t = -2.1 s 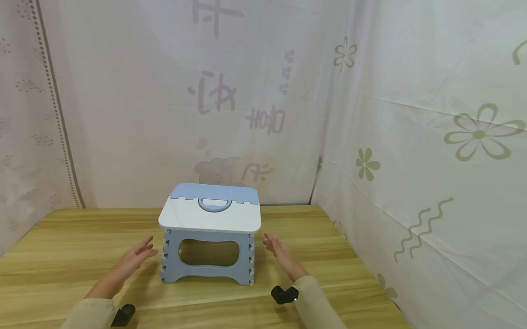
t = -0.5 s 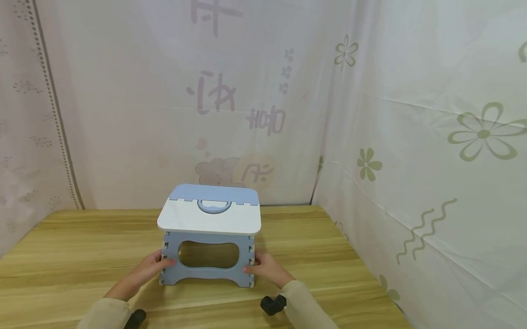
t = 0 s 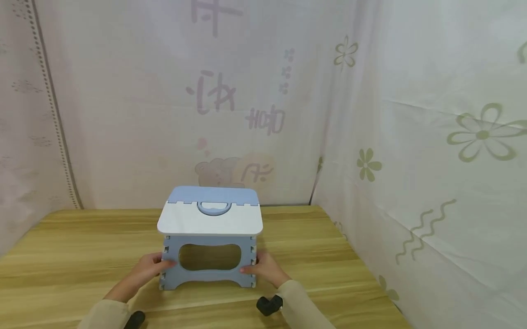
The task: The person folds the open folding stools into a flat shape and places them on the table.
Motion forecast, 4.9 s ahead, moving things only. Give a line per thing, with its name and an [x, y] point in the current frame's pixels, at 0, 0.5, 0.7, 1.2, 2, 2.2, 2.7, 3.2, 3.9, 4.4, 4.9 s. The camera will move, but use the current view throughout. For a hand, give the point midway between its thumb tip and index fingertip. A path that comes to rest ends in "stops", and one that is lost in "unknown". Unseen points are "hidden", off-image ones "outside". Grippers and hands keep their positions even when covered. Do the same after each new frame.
left hand: [183, 259] [186, 267] [187, 268] [188, 273] stops

